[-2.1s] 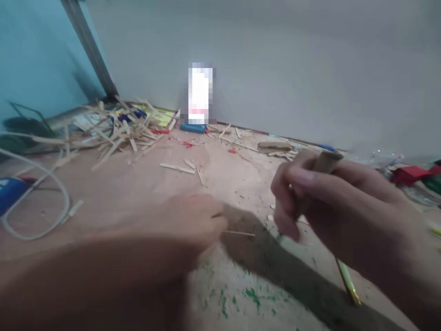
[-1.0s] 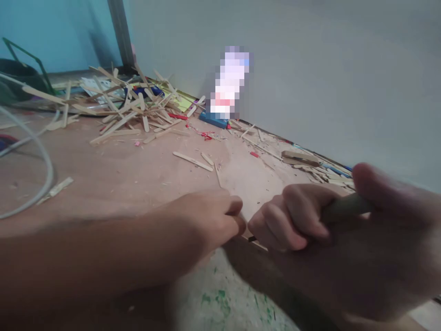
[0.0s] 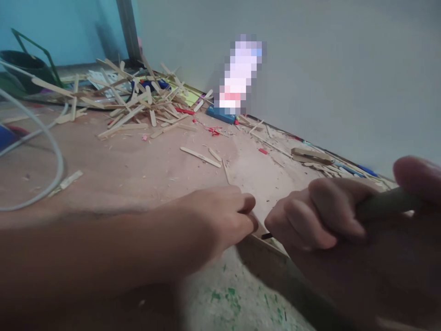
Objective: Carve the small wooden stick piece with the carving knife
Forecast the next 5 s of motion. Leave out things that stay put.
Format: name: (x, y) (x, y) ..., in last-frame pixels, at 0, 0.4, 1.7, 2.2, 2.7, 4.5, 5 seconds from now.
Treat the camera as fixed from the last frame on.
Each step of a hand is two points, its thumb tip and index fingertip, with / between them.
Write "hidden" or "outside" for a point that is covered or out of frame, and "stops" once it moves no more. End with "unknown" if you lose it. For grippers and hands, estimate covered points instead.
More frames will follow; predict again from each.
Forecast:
carving knife with olive-green handle: (360, 210) (356, 209) (362, 213) (360, 211) (353, 217) (362, 213) (352, 222)
left hand: (235, 227)/(235, 238) (241, 234)/(240, 244) (240, 230)/(240, 239) unknown

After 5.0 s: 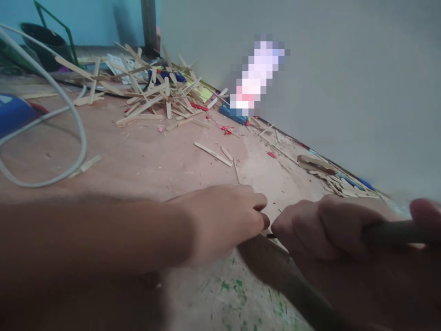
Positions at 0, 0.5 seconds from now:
carving knife with olive-green handle: (369, 233) (419, 217)

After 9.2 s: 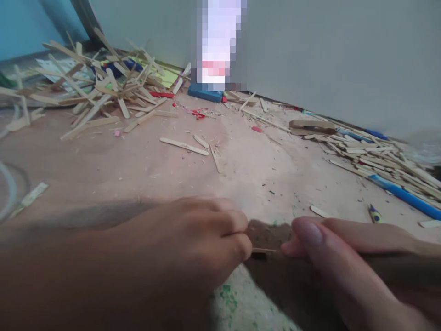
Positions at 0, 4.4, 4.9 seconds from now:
small flat wooden stick piece: (262, 250) (267, 252) (270, 255)
left hand: (218, 244)/(231, 273) (235, 233)/(237, 264) (233, 242)/(237, 261)

